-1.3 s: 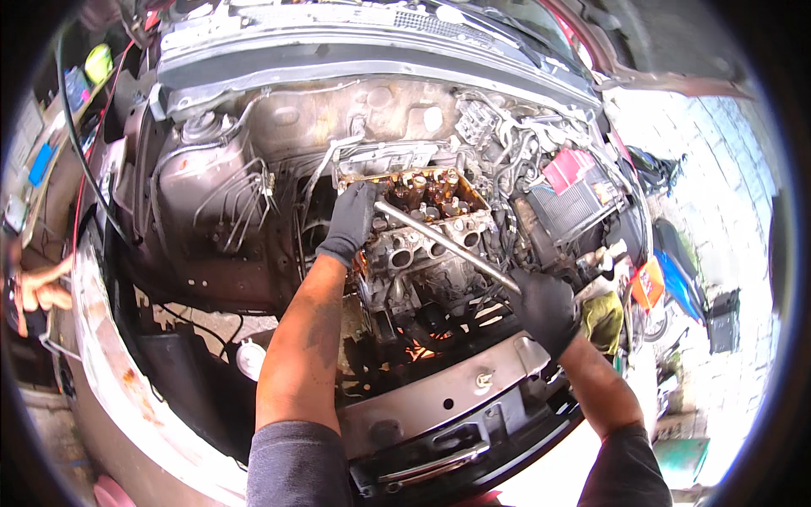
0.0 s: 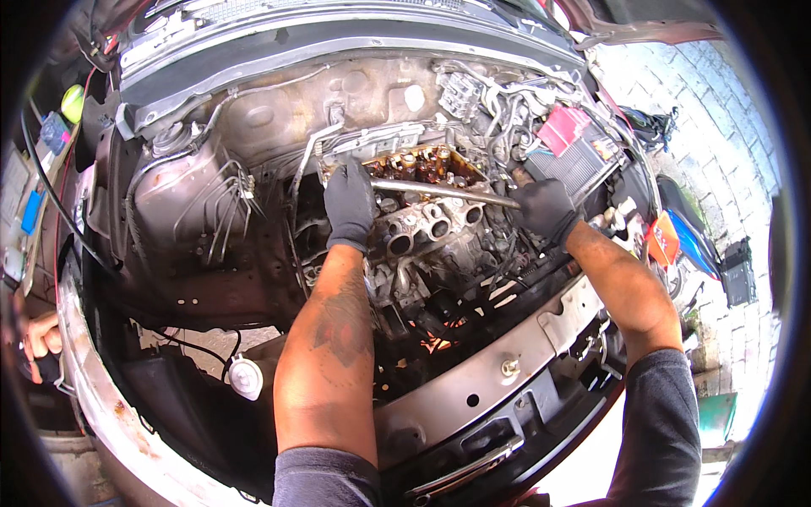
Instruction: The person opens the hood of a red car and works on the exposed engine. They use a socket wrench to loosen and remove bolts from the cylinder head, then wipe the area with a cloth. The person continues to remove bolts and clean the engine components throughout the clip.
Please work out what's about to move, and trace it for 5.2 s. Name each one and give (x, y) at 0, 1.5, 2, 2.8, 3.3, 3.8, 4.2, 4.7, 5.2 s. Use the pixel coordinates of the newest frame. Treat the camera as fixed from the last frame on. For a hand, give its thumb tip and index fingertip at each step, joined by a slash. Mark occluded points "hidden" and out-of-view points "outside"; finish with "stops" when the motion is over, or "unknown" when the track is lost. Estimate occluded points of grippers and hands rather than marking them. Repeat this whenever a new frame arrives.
long steel socket wrench: (444, 191) (386, 140) (440, 140) (443, 168) (439, 211) (433, 220) (453, 185) (463, 171) (416, 229)
left hand: (352, 158)/(358, 173) (340, 167)/(349, 189) (343, 106)/(352, 125) (378, 153)/(379, 145) (385, 148)/(381, 158) (386, 154)/(380, 157) (376, 159)/(369, 153) (381, 145)/(373, 156) (389, 143)/(383, 158)
right hand: (513, 208)/(520, 203) (414, 107)/(415, 96) (504, 155)/(513, 149) (502, 190)/(505, 177) (502, 265)/(475, 208) (484, 287)/(466, 223) (524, 211)/(503, 190) (532, 189)/(510, 170) (453, 310)/(432, 283)

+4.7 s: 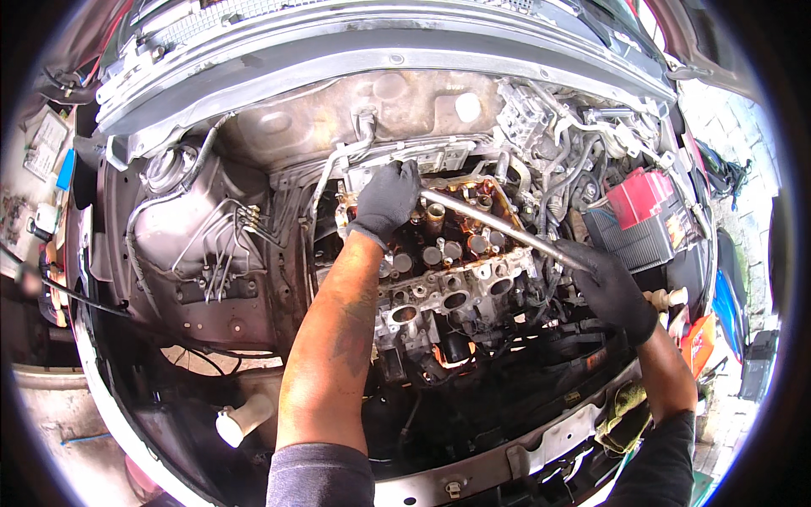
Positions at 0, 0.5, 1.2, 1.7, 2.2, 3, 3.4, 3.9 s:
long steel socket wrench: (502, 227) (427, 295) (477, 274) (487, 254) (496, 237) (491, 216) (490, 208) (479, 192)
left hand: (413, 168)/(405, 177) (421, 171)/(415, 182) (412, 157)/(406, 177) (422, 156)/(427, 173) (424, 154)/(422, 168) (415, 152)/(404, 163) (407, 153)/(400, 165) (400, 156)/(388, 167)
right hand: (575, 278)/(557, 246) (436, 403)/(424, 367) (503, 350)/(502, 323) (536, 330)/(545, 336) (551, 303)/(565, 304) (563, 275)/(570, 268) (563, 252)/(568, 241) (553, 219)/(561, 209)

